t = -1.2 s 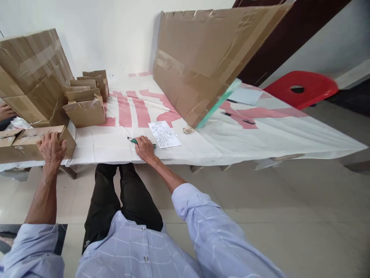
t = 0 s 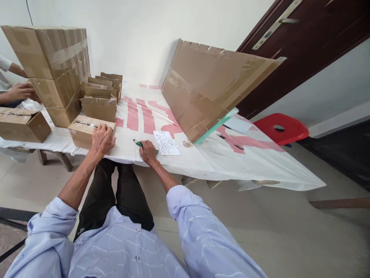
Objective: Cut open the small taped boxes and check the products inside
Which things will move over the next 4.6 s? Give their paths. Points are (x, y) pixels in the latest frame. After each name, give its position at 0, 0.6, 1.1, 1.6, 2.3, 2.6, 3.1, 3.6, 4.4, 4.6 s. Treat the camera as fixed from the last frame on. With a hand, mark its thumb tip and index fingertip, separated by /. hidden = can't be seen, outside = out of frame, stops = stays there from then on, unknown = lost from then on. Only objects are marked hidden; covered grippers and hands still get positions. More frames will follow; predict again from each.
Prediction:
small taped cardboard box: (90, 132) (93, 133) (108, 139) (113, 143) (122, 146) stops
left hand: (113, 138)/(112, 134) (85, 124)/(81, 120) (97, 137)/(91, 131) (103, 153)/(93, 126) (108, 162)/(97, 133) (108, 157)/(97, 132) (107, 156)/(99, 133) (107, 156)/(98, 133) (108, 158)/(99, 133) (108, 158)/(99, 132)
right hand: (141, 148)/(139, 144) (142, 147)/(139, 143) (142, 147)/(140, 143) (142, 149)/(139, 146) (144, 132)/(139, 130) (115, 149)/(111, 149) (111, 153)/(106, 151) (110, 154)/(107, 154) (113, 153)/(112, 157) (116, 152)/(117, 156)

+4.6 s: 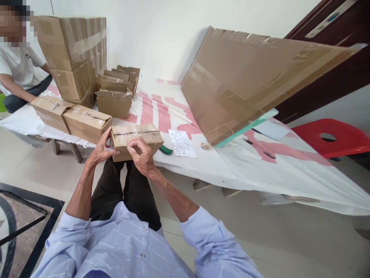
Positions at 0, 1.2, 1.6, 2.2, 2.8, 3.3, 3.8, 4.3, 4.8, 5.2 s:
crumpled wad of tape: (206, 146) (206, 146) (206, 146) (206, 146) (206, 146) (206, 146) (206, 146) (206, 146) (206, 146) (208, 139)
strip of clear tape: hidden (171, 124) (164, 141) (186, 149) (169, 153) (169, 162) (177, 162) (195, 157) (216, 162) (222, 164)
left hand: (120, 152)/(112, 126) (117, 148)/(109, 121) (165, 145)/(157, 137) (192, 143)/(184, 147) (172, 154)/(173, 154) (171, 165)/(172, 163) (185, 164)/(179, 164) (207, 158)/(190, 159) (212, 142)/(215, 140) (211, 139)/(216, 139)
right hand: (129, 146)/(129, 150) (177, 117)/(177, 122) (169, 137)/(170, 140) (193, 145)/(188, 149) (177, 154)/(172, 150) (178, 157)/(173, 161) (179, 161)/(172, 166) (196, 159)/(189, 158) (218, 161)/(210, 165) (228, 164)/(221, 167)

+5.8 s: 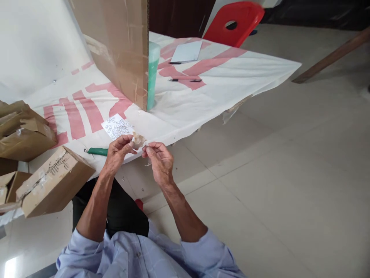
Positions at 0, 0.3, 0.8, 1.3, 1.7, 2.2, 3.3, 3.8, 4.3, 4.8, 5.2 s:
crumpled wad of tape: (138, 141) (123, 162) (76, 224) outside outside outside outside (25, 274) outside (22, 277) outside
strip of clear tape: (146, 154) (123, 165) hidden hidden hidden hidden hidden hidden hidden hidden hidden
left hand: (134, 143)/(134, 139) (114, 175)/(115, 165) (45, 272)/(53, 242) outside outside outside outside outside outside outside outside
right hand: (147, 146)/(148, 147) (126, 164)/(128, 162) (64, 234)/(63, 234) outside outside outside outside outside outside outside outside

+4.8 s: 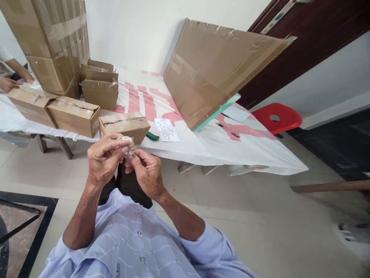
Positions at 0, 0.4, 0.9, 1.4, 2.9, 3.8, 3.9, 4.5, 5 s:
crumpled wad of tape: (127, 147) (124, 146) (126, 146) (129, 143) (127, 153) (182, 127) (186, 126) stops
left hand: (129, 148)/(130, 144) (130, 154)/(129, 142) (129, 150)/(133, 148) (126, 151)/(139, 149) (133, 151)/(133, 148) (110, 133)/(103, 125) (110, 132)/(104, 127) (108, 136)/(102, 127) (110, 138)/(106, 127)

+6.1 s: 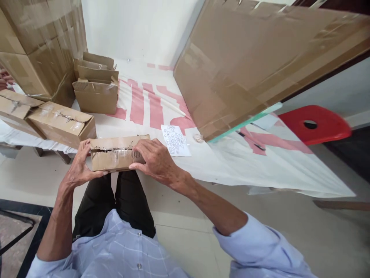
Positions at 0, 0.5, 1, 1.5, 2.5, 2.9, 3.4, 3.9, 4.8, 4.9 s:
small taped cardboard box: (120, 153) (121, 151) (123, 156) (126, 164) (132, 164) (129, 159) stops
strip of clear tape: hidden hidden hidden (131, 146) (210, 125) (206, 136) (222, 122) (216, 119) (215, 120) (213, 121)
left hand: (107, 171)/(99, 145) (107, 166)/(101, 139) (108, 176)/(101, 142) (109, 180)/(108, 151) (114, 176)/(113, 151) (112, 171)/(110, 145) (110, 168)/(109, 143) (111, 168)/(112, 143) stops
right hand: (126, 165)/(132, 155) (127, 166)/(133, 170) (133, 150)/(130, 141) (124, 143)/(131, 147) (216, 117)/(216, 122) (206, 140)/(205, 142) (224, 128)/(222, 130) (212, 121)/(207, 124) (222, 114)/(219, 116) (216, 117)/(212, 120)

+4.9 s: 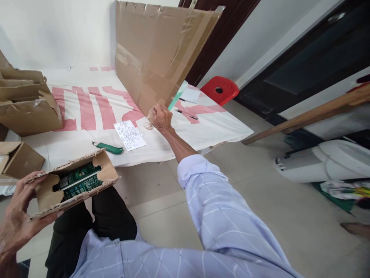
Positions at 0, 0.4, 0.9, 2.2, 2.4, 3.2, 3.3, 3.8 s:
small taped cardboard box: (75, 184) (76, 184) (81, 181) (79, 188) (77, 190) (83, 192) stops
left hand: (57, 203)/(50, 175) (59, 203)/(52, 175) (62, 205)/(54, 176) (60, 218)/(47, 184) (61, 219)/(47, 183) (67, 224)/(52, 185) stops
right hand: (152, 111)/(151, 114) (145, 131)/(144, 132) (147, 129)/(145, 126) (124, 148)/(118, 148) (98, 179)/(93, 179) (95, 202)/(89, 193) (95, 201)/(84, 189) (95, 198)/(94, 187)

